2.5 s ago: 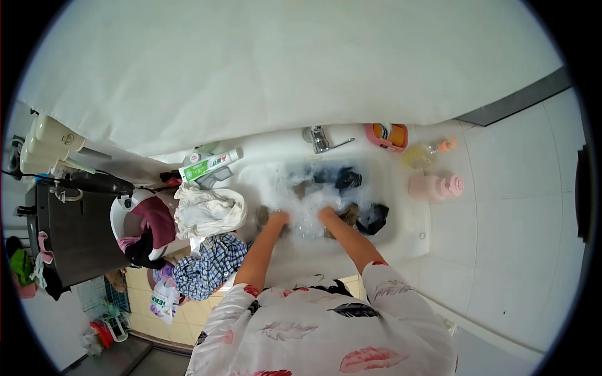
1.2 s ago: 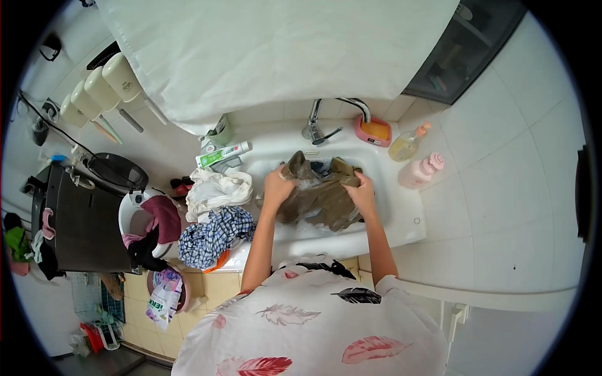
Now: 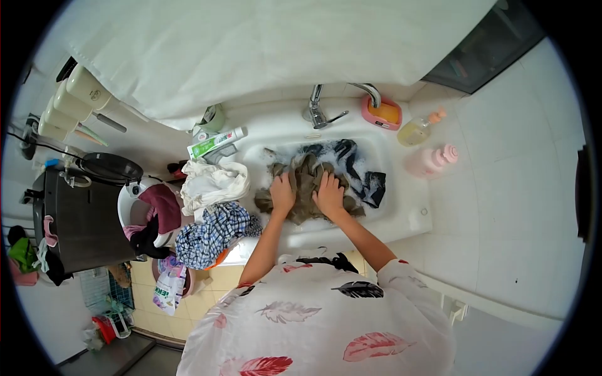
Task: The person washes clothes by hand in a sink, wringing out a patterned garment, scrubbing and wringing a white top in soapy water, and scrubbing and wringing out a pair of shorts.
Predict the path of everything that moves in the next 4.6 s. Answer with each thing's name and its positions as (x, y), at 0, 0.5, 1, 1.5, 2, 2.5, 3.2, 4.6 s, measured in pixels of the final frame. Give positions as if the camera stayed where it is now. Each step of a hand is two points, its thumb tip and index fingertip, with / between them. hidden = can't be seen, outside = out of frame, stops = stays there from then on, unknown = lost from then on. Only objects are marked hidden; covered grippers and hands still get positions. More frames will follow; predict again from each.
olive brown shorts: (306, 191) (310, 198) (309, 181) (296, 178) (303, 192) (299, 187) (315, 196) (299, 188)
left hand: (292, 187)/(288, 172) (296, 191)/(297, 186) (291, 184)/(291, 174) (283, 182)/(287, 166) (291, 182)/(301, 164) (279, 162)/(273, 151) (321, 192)/(318, 181) (240, 193)/(256, 174)
right hand: (317, 193)/(330, 172) (311, 190)/(315, 180) (317, 169)/(320, 170) (306, 173)/(305, 151) (313, 179)/(312, 159) (331, 148)/(338, 141) (327, 180)/(332, 170) (346, 175)/(350, 161)

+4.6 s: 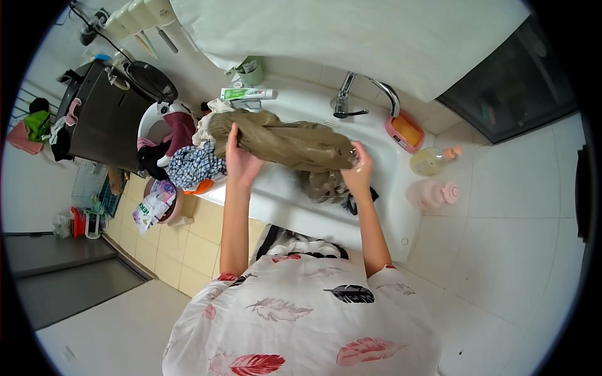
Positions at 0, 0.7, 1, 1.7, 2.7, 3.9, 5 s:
olive brown shorts: (287, 146) (305, 170) (308, 169) (321, 152) (338, 167) (310, 188) (291, 152)
left hand: (237, 127)/(257, 119) (316, 176)/(331, 166) (318, 175)/(325, 164) (303, 154)/(309, 146) (327, 189)/(331, 162) (313, 191)/(306, 181) (277, 159)/(289, 153)
right hand: (335, 156)/(344, 145) (303, 182)/(315, 169) (320, 180)/(331, 168) (348, 178)/(371, 162) (353, 154)/(338, 149) (305, 179)/(316, 166) (290, 190)/(308, 165)

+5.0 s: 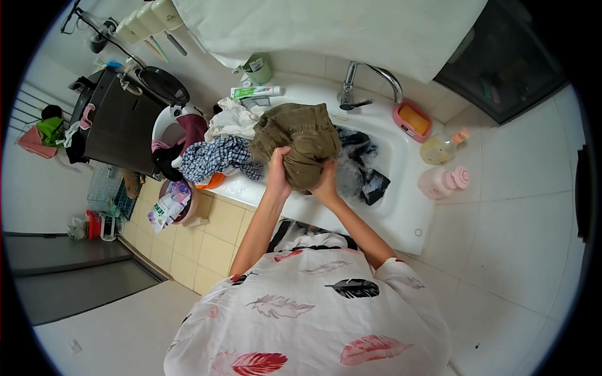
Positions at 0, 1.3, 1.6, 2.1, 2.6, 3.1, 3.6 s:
olive brown shorts: (297, 141) (291, 144) (293, 144) (297, 157) (298, 160) (288, 152) (286, 155)
left hand: (283, 147)/(295, 142) (269, 144)/(276, 143) (287, 155)/(293, 147) (298, 167)/(300, 164) (299, 162)/(300, 160) (275, 151)/(287, 151) (285, 155)/(296, 148)
right hand: (299, 179)/(315, 154) (341, 154)/(334, 141) (334, 147)/(309, 145) (328, 155)/(313, 152) (321, 162)/(308, 164) (296, 182)/(327, 144) (305, 158)/(318, 153)

